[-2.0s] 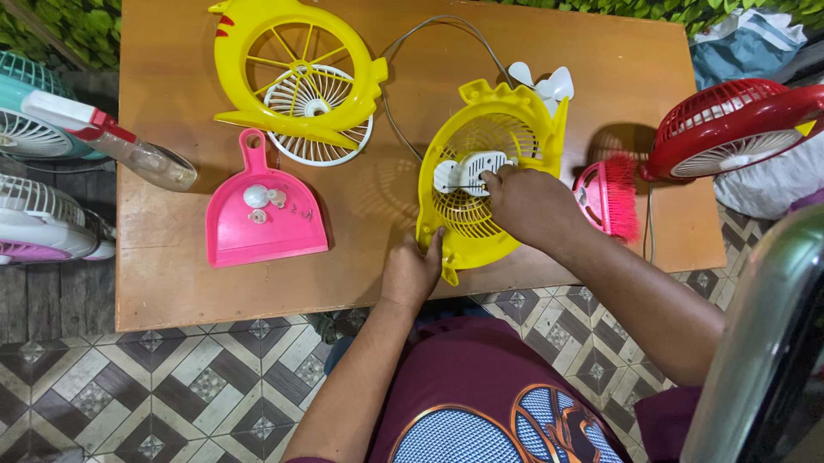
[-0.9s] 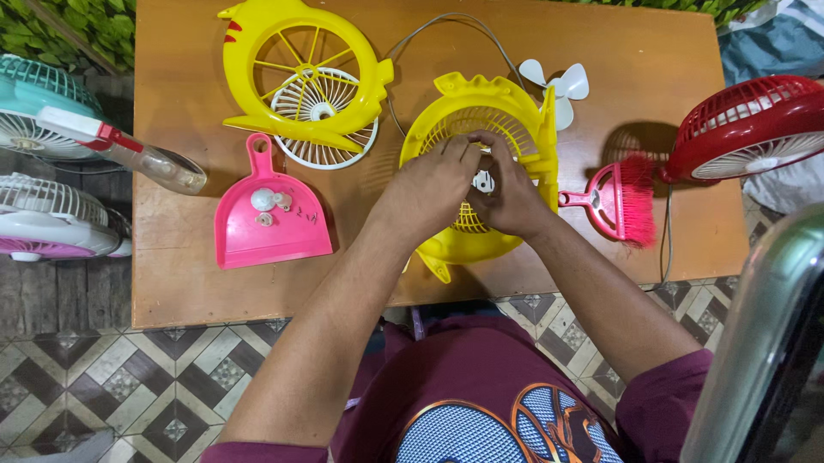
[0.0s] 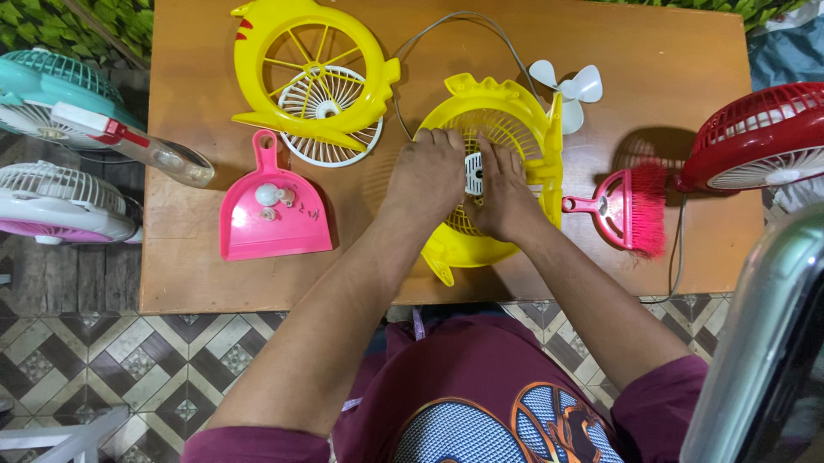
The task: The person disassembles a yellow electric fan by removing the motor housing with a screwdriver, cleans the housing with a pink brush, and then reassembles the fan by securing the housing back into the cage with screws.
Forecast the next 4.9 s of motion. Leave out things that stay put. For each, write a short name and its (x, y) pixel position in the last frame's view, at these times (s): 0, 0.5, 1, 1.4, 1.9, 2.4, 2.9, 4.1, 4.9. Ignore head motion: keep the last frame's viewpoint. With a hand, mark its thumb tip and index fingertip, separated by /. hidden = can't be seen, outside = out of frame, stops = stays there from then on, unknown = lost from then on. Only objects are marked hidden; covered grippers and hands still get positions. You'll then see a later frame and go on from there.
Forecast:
white slotted motor housing cover: (472, 172) (467, 171) (474, 188) (472, 170) (476, 193) (472, 179) hidden hidden (466, 176)
left hand: (451, 164)/(444, 147) (429, 168)/(426, 162) (454, 188)/(458, 169) (448, 198)/(441, 187) (453, 192)/(458, 172) (449, 185)/(454, 152) (464, 180)/(475, 139) (483, 169)/(455, 162) (378, 184)/(369, 206)
right hand: (465, 202)/(487, 132) (468, 201)/(486, 129) (464, 203)/(487, 131) (466, 209)/(487, 130) (460, 203)/(487, 129) (462, 204)/(488, 129) (461, 206)/(483, 133) (462, 208)/(485, 133) (468, 203)/(479, 146)

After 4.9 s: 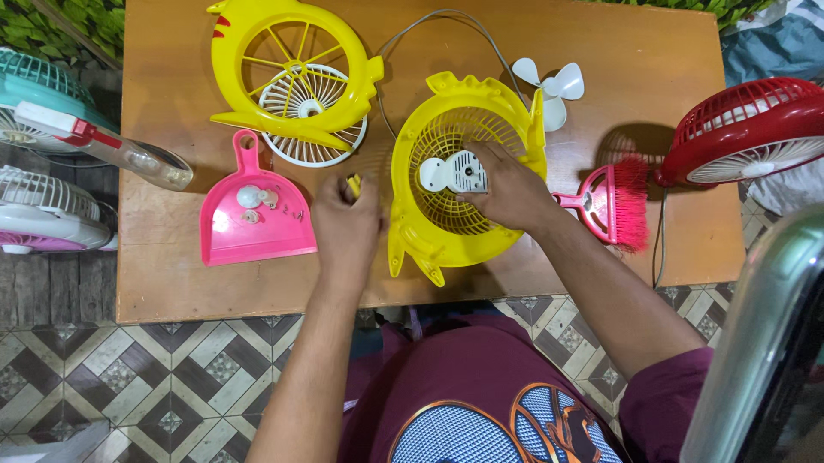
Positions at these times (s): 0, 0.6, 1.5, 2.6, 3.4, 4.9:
white slotted motor housing cover: (457, 174) (452, 176) (452, 176) (451, 176) (473, 165) (487, 171)
yellow and black screwdriver: (353, 186) hidden hidden hidden (533, 211) (555, 147)
left hand: (369, 183)/(361, 205) (404, 227)/(389, 241) (408, 234)/(389, 251) (395, 238)/(380, 242) (545, 216)/(528, 189) (470, 197)/(468, 156)
right hand: (460, 201)/(469, 145) (457, 203)/(461, 143) (481, 200)/(476, 147) (488, 199)/(480, 140) (541, 234)/(529, 217) (557, 152)/(563, 139)

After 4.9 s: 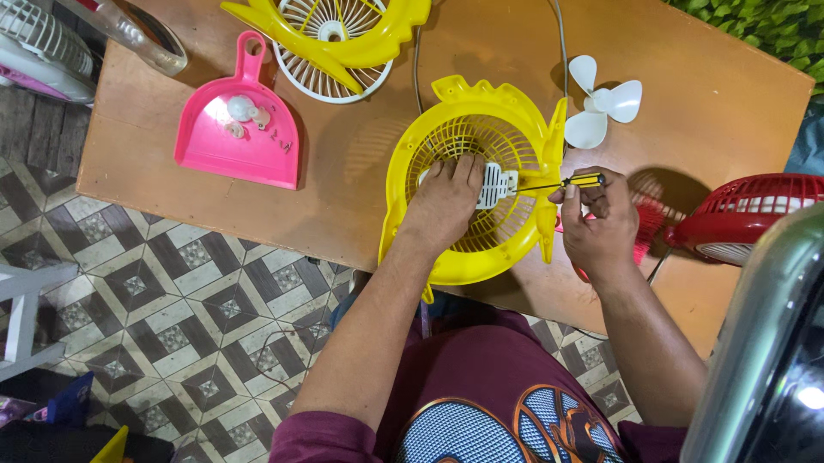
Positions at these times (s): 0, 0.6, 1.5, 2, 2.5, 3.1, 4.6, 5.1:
yellow and black screwdriver: (569, 183) (554, 190) (532, 189) (531, 187) (540, 183) (528, 185) (557, 183) (659, 207)
left hand: (462, 202)/(474, 158) (462, 201)/(476, 160) (470, 202)/(480, 158) (468, 202)/(478, 157) (465, 203)/(473, 157) (464, 207)/(473, 158) (464, 210)/(478, 157) (479, 210)/(478, 156)
right hand: (569, 189)/(582, 178) (551, 194)/(570, 190) (540, 190)/(544, 160) (537, 183)/(544, 153) (531, 179)/(547, 150) (529, 186)/(537, 151) (560, 187)/(569, 154) (667, 191)/(670, 185)

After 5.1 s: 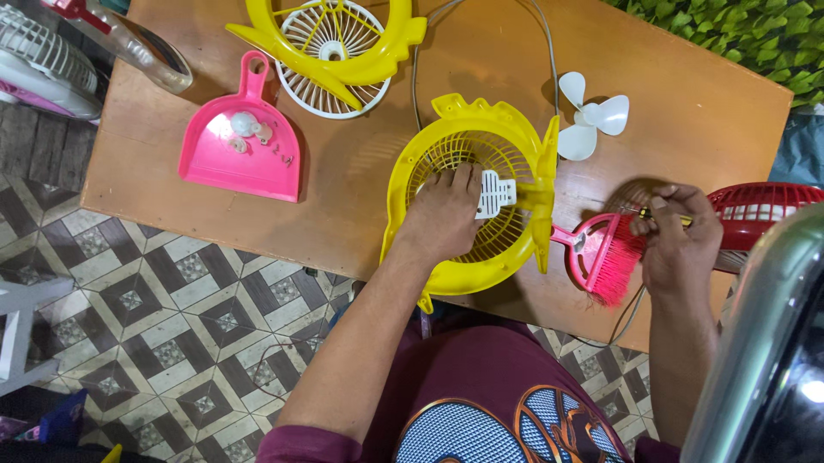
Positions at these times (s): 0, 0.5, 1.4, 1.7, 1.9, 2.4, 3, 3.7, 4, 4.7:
yellow rear fan cage with motor: (470, 198) (475, 199) (502, 153) (531, 118) (532, 116) (523, 114) stops
white slotted motor housing cover: (489, 194) (482, 200) (444, 247) (429, 252) (414, 251) (387, 239) (356, 236) (344, 237) (349, 237) (353, 226)
yellow and black screwdriver: (651, 215) (586, 239) (587, 184) (615, 154) (614, 156) (550, 212) (480, 273) (444, 281) stops
left hand: (477, 219)/(476, 167) (473, 222)/(462, 169) (438, 277)/(414, 221) (422, 278)/(402, 227) (408, 274)/(390, 229) (388, 262)/(364, 216) (337, 257)/(307, 203) (323, 264)/(314, 216) (325, 255)/(322, 218) (314, 226)/(318, 220)
right hand: (659, 199)/(662, 193) (591, 230)/(574, 225) (556, 179)/(561, 172) (584, 147)/(587, 140) (584, 145)/(588, 139) (538, 295)/(542, 281) (481, 270)/(498, 259) (372, 260)/(378, 225) (381, 251)/(382, 227) (391, 221)/(399, 211)

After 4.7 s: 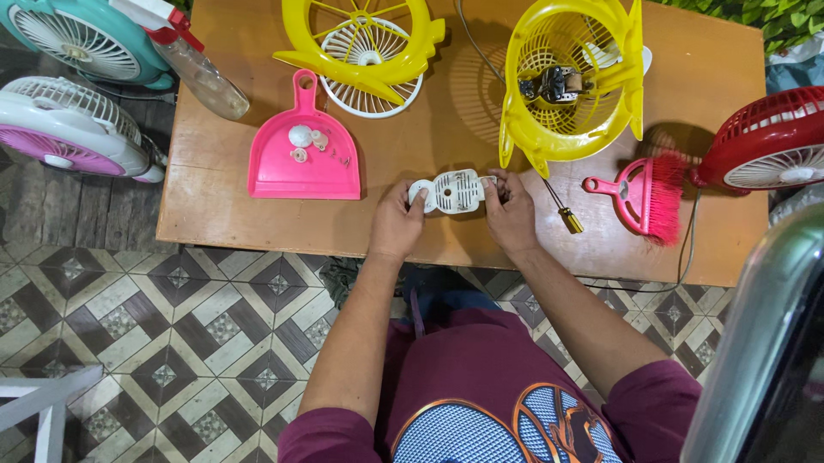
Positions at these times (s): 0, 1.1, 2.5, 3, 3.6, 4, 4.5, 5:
yellow and black screwdriver: (564, 210) (569, 211) (511, 188) (521, 180) (557, 191) (554, 222) (546, 209) (546, 209)
left hand: (425, 191)/(424, 189) (420, 191)/(423, 191) (430, 208)/(427, 198) (428, 208)/(426, 200) (427, 207)/(425, 199) (413, 191)/(428, 207) (424, 202)/(430, 201) (417, 185)/(429, 201)
right hand: (486, 183)/(488, 175) (567, 215)/(580, 201) (517, 194)/(520, 179) (511, 190)/(515, 176) (534, 206)/(540, 185) (554, 233)/(557, 210) (475, 235)/(486, 185) (469, 229)/(483, 178)

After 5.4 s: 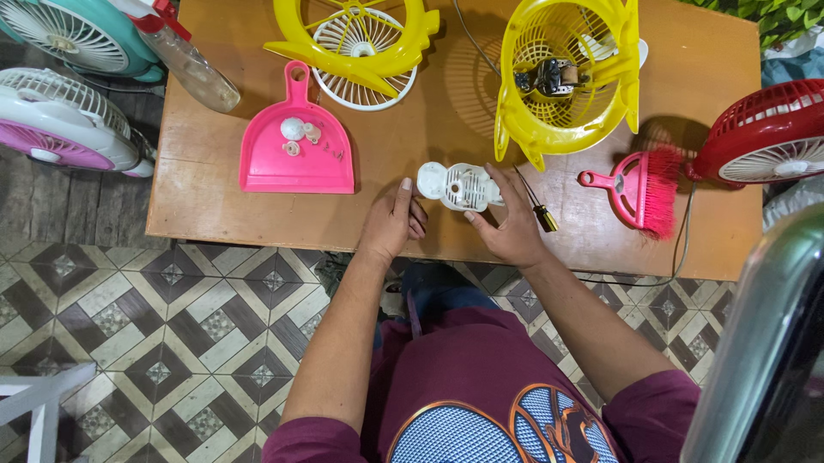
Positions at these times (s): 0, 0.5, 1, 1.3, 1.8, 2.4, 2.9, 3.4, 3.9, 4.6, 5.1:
white slotted motor housing cover: (462, 186) (462, 187) (461, 189) (475, 196) (459, 161) (441, 95) (440, 105) (417, 116) stops
left hand: (405, 180)/(422, 199) (408, 181)/(421, 199) (410, 181)/(422, 200) (415, 186)/(420, 205) (478, 184)/(456, 159) (450, 125)/(404, 78) (450, 129)/(410, 87) (391, 192)/(422, 197) (348, 202)/(386, 200) stops
right hand: (467, 217)/(486, 165) (468, 214)/(486, 169) (467, 215)/(487, 171) (481, 221)/(501, 181) (484, 188)/(473, 176) (511, 204)/(513, 194) (488, 190)/(490, 180) (435, 213)/(440, 204) (414, 208)/(420, 198) (415, 207)/(417, 193) (409, 194)/(412, 182)

